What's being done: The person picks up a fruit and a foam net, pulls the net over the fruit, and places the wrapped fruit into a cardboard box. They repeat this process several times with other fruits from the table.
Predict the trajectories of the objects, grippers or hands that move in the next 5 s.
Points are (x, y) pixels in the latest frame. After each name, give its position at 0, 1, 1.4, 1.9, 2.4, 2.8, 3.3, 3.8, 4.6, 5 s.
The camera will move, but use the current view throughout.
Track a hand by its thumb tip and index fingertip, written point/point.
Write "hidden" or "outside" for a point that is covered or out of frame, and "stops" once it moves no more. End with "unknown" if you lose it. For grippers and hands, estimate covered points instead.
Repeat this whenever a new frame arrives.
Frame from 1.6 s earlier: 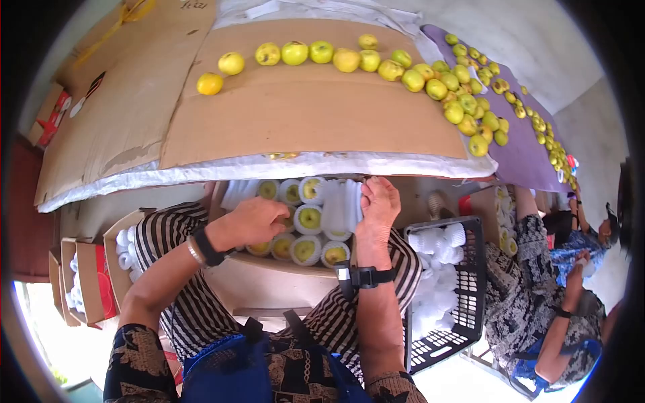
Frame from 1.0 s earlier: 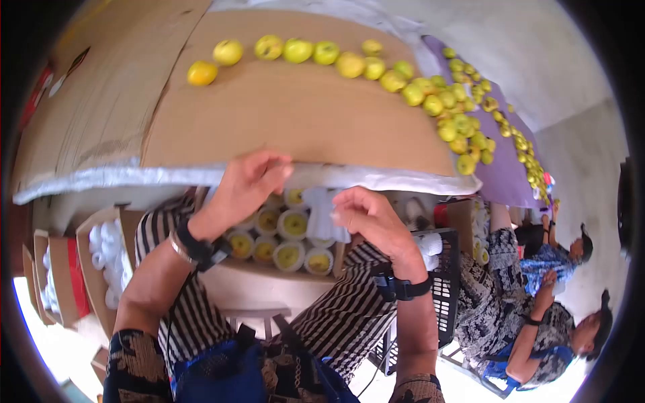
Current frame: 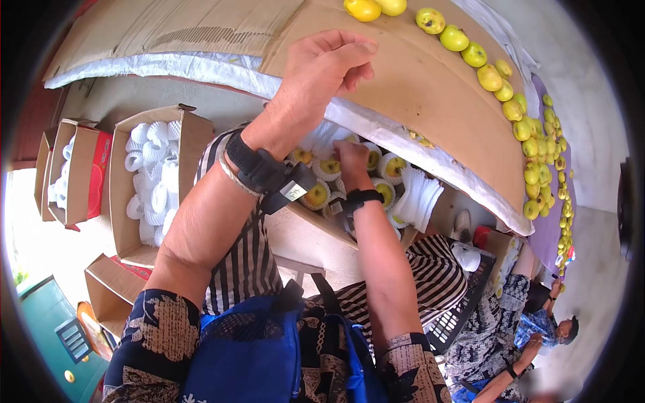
yellow apple with brown blemish: (512, 110) (512, 110) (512, 110) (514, 110) (515, 124) (493, 197) (451, 241) (397, 261) (385, 265) (390, 261)
white foam net sleeve: hidden (412, 184) (418, 152) (427, 151) (421, 152) (407, 157) (412, 252) (379, 264) (368, 248) (355, 273)
left hand: (373, 45)/(375, 50) (430, 183)/(418, 172) (434, 137)/(439, 122) (440, 140)/(439, 126) (433, 140)/(434, 124) (419, 147)/(421, 128) (427, 246)/(429, 223) (385, 267)/(385, 258) (370, 259)/(373, 247) (375, 270)/(379, 253)
right hand: (335, 140)/(336, 145) (425, 206)/(421, 200) (476, 176)/(471, 176) (513, 115)/(533, 118) (522, 128)/(517, 123) (524, 221)/(500, 189) (487, 266)/(455, 246) (435, 283)/(407, 263) (382, 302)/(395, 261) (380, 294)/(400, 260)

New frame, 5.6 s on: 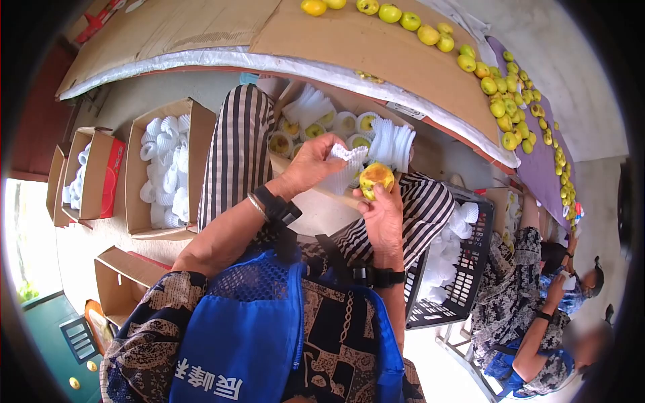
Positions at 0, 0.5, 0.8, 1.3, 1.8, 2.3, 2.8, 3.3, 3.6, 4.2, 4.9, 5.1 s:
yellow apple with brown blemish: (376, 180) (370, 176) (374, 176) (362, 197) (365, 199) (370, 193) (371, 201) (371, 194) (362, 195) (362, 185) (368, 180) (366, 182)
white foam net sleeve: (345, 167) (341, 168) (341, 166) (332, 161) (336, 164) (351, 168) (354, 176) (351, 167) (354, 159) (351, 155) (364, 163) (367, 169)
left hand: (345, 164)/(346, 153) (347, 162)/(349, 153) (343, 152)/(344, 144) (327, 145)/(331, 141) (332, 150)/(335, 144) (345, 152)/(335, 130) (344, 173)/(347, 166) (340, 162)/(333, 157) (348, 169)/(344, 160) (353, 166)/(354, 164) stops
right hand: (379, 187)/(377, 171) (369, 191)/(374, 169) (369, 187)/(377, 168) (366, 213)/(362, 185) (372, 217)/(362, 189) (377, 210)/(369, 184) (379, 222)/(370, 187) (378, 211)/(375, 182) (378, 214)/(366, 184) (372, 201)/(368, 177) (379, 191)/(389, 173) (380, 191)/(373, 177)

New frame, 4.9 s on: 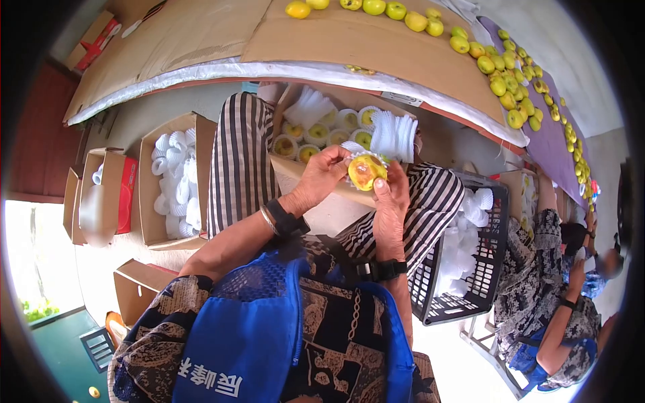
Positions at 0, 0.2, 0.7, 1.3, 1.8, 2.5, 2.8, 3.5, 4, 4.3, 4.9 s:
yellow apple with brown blemish: (367, 171) (364, 173) (372, 175) (367, 177) (364, 177) (360, 182) (358, 183) (357, 178) (353, 181) (356, 181) (351, 184)
white foam net sleeve: (361, 154) (365, 160) (369, 161) (367, 168) (365, 171) (361, 176) (359, 181) (357, 183) (352, 184) stops
left hand: (352, 162)/(353, 161) (350, 161)/(351, 160) (354, 167)/(353, 162) (358, 179)/(356, 163) (360, 189)/(356, 164) (360, 188)/(364, 167) (361, 185)/(364, 167) (358, 166)/(362, 167) (357, 168)/(364, 167) (365, 174)/(361, 168) (347, 161)/(354, 162)
right hand: (378, 180)/(389, 163) (379, 180)/(372, 168) (372, 179)/(384, 168) (361, 190)/(382, 166) (365, 192)/(380, 171) (367, 192)/(377, 179) (368, 192)/(376, 177) (344, 198)/(374, 163) (340, 198)/(373, 158) (336, 199)/(372, 160) (342, 201)/(367, 170)

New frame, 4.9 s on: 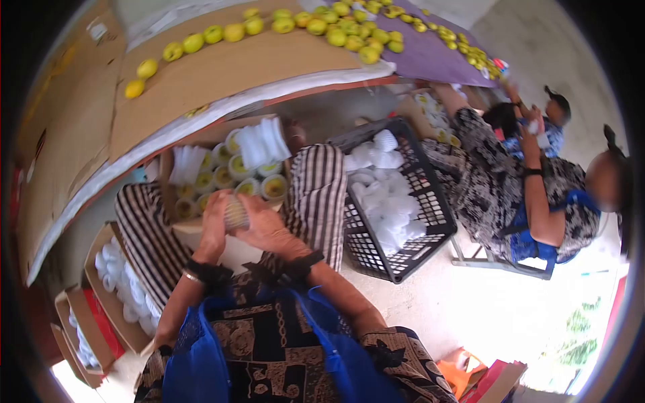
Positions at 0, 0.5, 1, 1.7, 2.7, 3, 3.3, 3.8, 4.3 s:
yellow apple with brown blemish: (236, 213) (232, 215) (232, 213) (197, 204) (205, 207) (208, 205) (208, 203) (215, 207) (208, 202)
white foam net sleeve: (236, 213) (232, 215) (232, 213) (207, 204) (211, 208) (211, 204) (206, 201) (214, 210) (209, 206)
left hand: (222, 195)/(231, 192) (219, 194)/(232, 200) (218, 195)/(229, 198) (179, 189)/(189, 186) (188, 189)/(199, 189) (196, 188)/(201, 188) (206, 190)/(208, 187) (198, 190)/(213, 185) (185, 184)/(209, 181)
right hand: (236, 231)/(240, 193) (233, 232)/(238, 195) (231, 231)/(236, 197) (246, 206)/(244, 207) (219, 211)/(218, 198) (212, 220)/(207, 194) (212, 216)/(211, 189) (227, 200)/(231, 197) (227, 206)/(226, 194)

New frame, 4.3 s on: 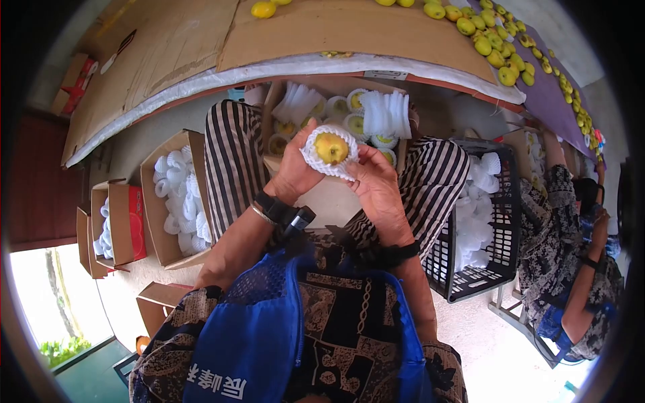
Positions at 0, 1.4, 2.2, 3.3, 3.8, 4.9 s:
yellow apple with brown blemish: (331, 149) (331, 158) (325, 164) (331, 163) (331, 156) (344, 152)
white foam net sleeve: (331, 153) (331, 160) (327, 166) (329, 164) (328, 158) (347, 156)
left hand: (309, 120)/(339, 128) (321, 127)/(345, 139) (320, 132)/(341, 142) (332, 147)/(347, 149) (316, 134)/(337, 135) (339, 140)/(352, 137)
right hand: (353, 161)/(354, 149) (365, 160)/(365, 159) (361, 164)/(365, 159) (345, 159)/(353, 143) (335, 171)/(364, 136) (365, 161)/(372, 159)

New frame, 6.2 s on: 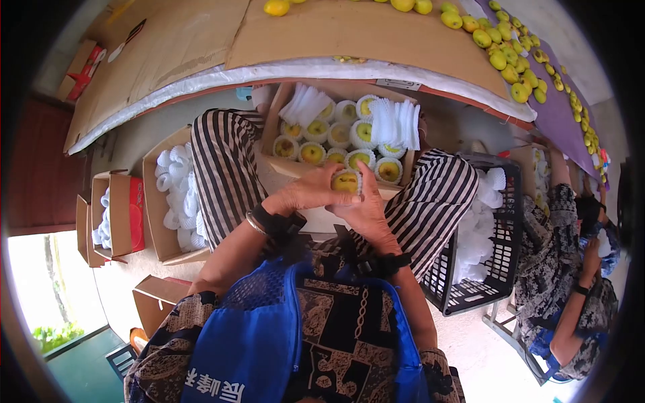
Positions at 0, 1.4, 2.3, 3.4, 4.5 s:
yellow apple with brown blemish: (346, 183) (341, 156) (337, 157) hidden hidden
white foam net sleeve: (346, 183) (342, 157) (339, 158) hidden hidden
white foam net sleeve: hidden hidden hidden (341, 148) (347, 181)
left hand: (359, 202)/(342, 169) (335, 165)/(350, 144) (342, 156)/(339, 143) (333, 164)/(334, 154) (350, 172)/(348, 154)
right hand: (329, 208)/(360, 162) (388, 167)/(390, 163) (381, 171)/(381, 166) (356, 171)/(363, 163) (346, 196)/(348, 172)

